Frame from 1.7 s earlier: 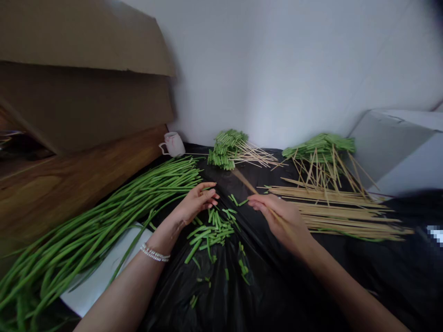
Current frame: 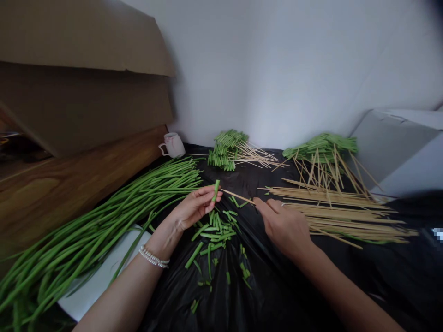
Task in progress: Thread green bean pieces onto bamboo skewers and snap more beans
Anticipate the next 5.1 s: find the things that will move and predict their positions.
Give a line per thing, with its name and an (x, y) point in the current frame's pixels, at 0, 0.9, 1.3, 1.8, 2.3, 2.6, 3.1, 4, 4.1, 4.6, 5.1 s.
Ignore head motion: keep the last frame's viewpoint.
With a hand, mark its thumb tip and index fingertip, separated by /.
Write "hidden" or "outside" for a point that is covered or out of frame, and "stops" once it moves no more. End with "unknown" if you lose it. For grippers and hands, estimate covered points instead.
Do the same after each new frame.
bamboo skewer: (288, 218) (289, 223) (289, 223) (288, 224) (286, 227) stops
green bean piece: (216, 192) (219, 195) (218, 193) (217, 193) (220, 196) (221, 198) (239, 204) stops
left hand: (216, 195)/(219, 188) (219, 196)/(220, 193) (219, 194)/(222, 191) (218, 194)/(220, 191) (222, 199)/(222, 196) (222, 200)/(224, 198) (223, 209)/(223, 210) (216, 193)/(217, 190) (215, 194)/(218, 187) (215, 195)/(216, 188) (218, 198)/(217, 190)
right hand: (265, 210)/(254, 200) (260, 213)/(251, 204) stops

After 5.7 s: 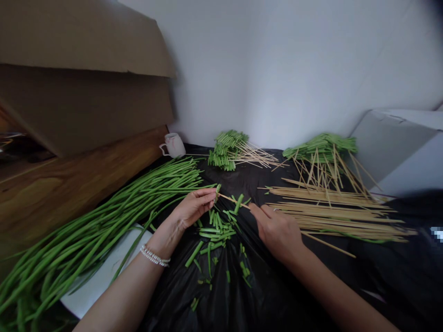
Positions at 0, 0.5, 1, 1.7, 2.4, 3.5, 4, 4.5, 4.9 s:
bamboo skewer: (284, 223) (285, 224) (285, 224) (284, 225) (281, 228) (279, 230) (275, 229) (282, 223) (283, 222)
green bean piece: (217, 192) (217, 191) (217, 192) (218, 194) (219, 195) (220, 193) (231, 203) (238, 199) (239, 197)
green bean piece: hidden hidden hidden hidden hidden hidden hidden (212, 230) (219, 218)
left hand: (218, 196)/(217, 191) (217, 195)/(217, 191) (218, 196)/(218, 192) (219, 198)/(218, 194) (219, 199)/(220, 198) (221, 196)/(222, 194) (232, 203)/(234, 204) (208, 234)/(208, 228) (216, 223)/(215, 222)

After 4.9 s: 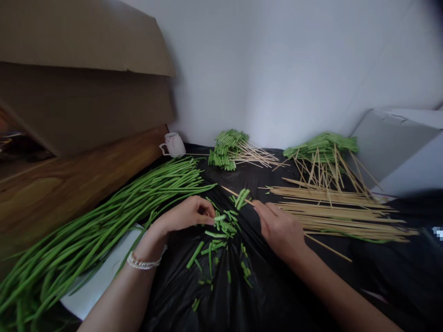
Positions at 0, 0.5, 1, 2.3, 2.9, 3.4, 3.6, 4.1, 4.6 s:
green bean piece: (243, 199) (238, 203) (239, 204) (236, 206) (242, 200) (244, 198) (247, 195) (238, 203) (238, 204)
green bean piece: (239, 197) (235, 202) (236, 202) (233, 205) (238, 198) (241, 196) (243, 193) (235, 202) (235, 202)
green bean piece: (219, 219) (215, 190) (216, 193) (220, 198) (235, 196) (237, 194) (240, 192) (232, 200) (232, 200)
green bean piece: hidden hidden hidden hidden hidden hidden (222, 210) (218, 194) (216, 192)
left hand: (217, 224)/(215, 222) (216, 194)/(219, 192) (216, 194)/(219, 191) (223, 200)/(222, 199) (227, 221)/(227, 216) (215, 237)/(216, 235) (219, 218)/(223, 214) (217, 194)/(221, 192) (216, 194)/(220, 190)
right hand: (259, 211)/(253, 203) (257, 214)/(249, 206) (257, 214)/(249, 206) (254, 217)/(246, 210) (258, 212)/(251, 204) (261, 210)/(254, 202) (261, 207)/(255, 200) (256, 214)/(247, 207) (256, 214)/(248, 206)

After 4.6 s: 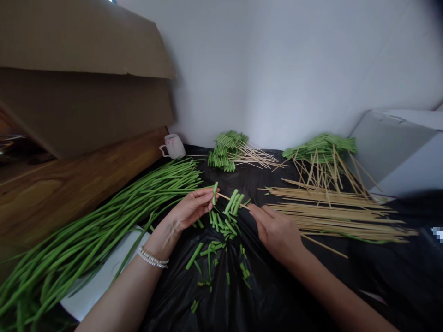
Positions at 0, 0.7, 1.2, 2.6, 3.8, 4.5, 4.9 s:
green bean piece: (215, 193) (215, 193) (217, 192) (234, 195) (231, 196) (230, 200) (229, 201)
green bean piece: hidden hidden hidden (210, 213) (213, 190) (214, 192) (218, 192)
left hand: (215, 195)/(219, 191) (216, 197)/(218, 194) (217, 197)/(217, 195) (206, 207)/(209, 206) (214, 193)/(216, 188) (215, 194)/(218, 190) (217, 195)/(219, 191)

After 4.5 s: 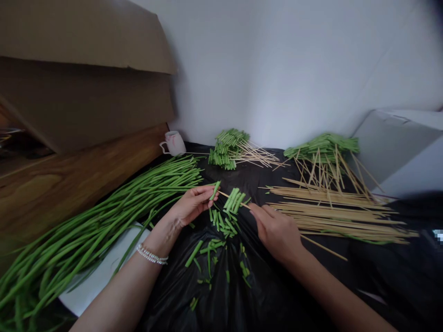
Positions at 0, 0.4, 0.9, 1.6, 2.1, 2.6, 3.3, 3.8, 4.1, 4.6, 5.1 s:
green bean piece: (215, 190) (218, 191) (217, 189) (219, 190) (222, 193) (232, 193) (231, 193) (229, 194) (228, 196) stops
green bean piece: hidden hidden hidden hidden hidden (211, 214) (214, 207) (216, 193) stops
left hand: (216, 193)/(219, 189) (218, 194)/(219, 189) (217, 193)/(219, 189) (219, 195)/(219, 192) (222, 197)/(221, 196) (217, 203)/(218, 201) (210, 212)/(209, 211) (218, 196)/(221, 190) (217, 194)/(220, 187) (218, 195)/(220, 190) (220, 197)/(221, 193)

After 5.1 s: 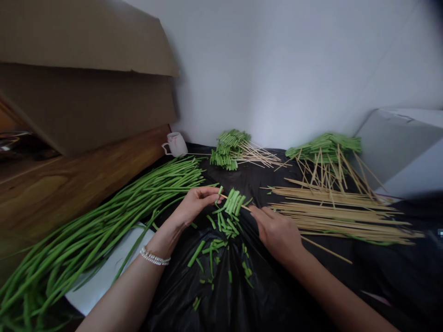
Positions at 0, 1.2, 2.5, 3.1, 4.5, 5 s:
bamboo skewer: (284, 227) (280, 231) (281, 225) (282, 227) (267, 202) (258, 187)
green bean piece: (239, 206) (237, 209) (240, 204) (239, 206) (222, 187) (212, 177)
green bean piece: (237, 205) (234, 207) (237, 202) (236, 204) (219, 186) (209, 177)
green bean piece: (234, 202) (231, 205) (234, 200) (234, 202) (217, 185) (206, 176)
green bean piece: (231, 200) (228, 203) (231, 198) (231, 200) (214, 184) (204, 175)
green bean piece: (229, 198) (226, 201) (228, 197) (228, 198) (212, 182) (201, 173)
green bean piece: (219, 194) (223, 200) (225, 196) (225, 197) (209, 181) (198, 173)
green bean piece: hidden hidden (215, 188) (217, 189) (206, 178) (195, 169)
left hand: (222, 197)/(223, 194) (225, 203)/(224, 202) (217, 193)/(218, 188) (219, 194)/(220, 190) (212, 187)/(208, 188) (201, 179)/(197, 178)
right hand: (256, 216)/(249, 210) (253, 218)/(246, 215) (256, 215)/(249, 207) (256, 215)/(248, 209) (267, 206)/(260, 198) (277, 194)/(284, 198)

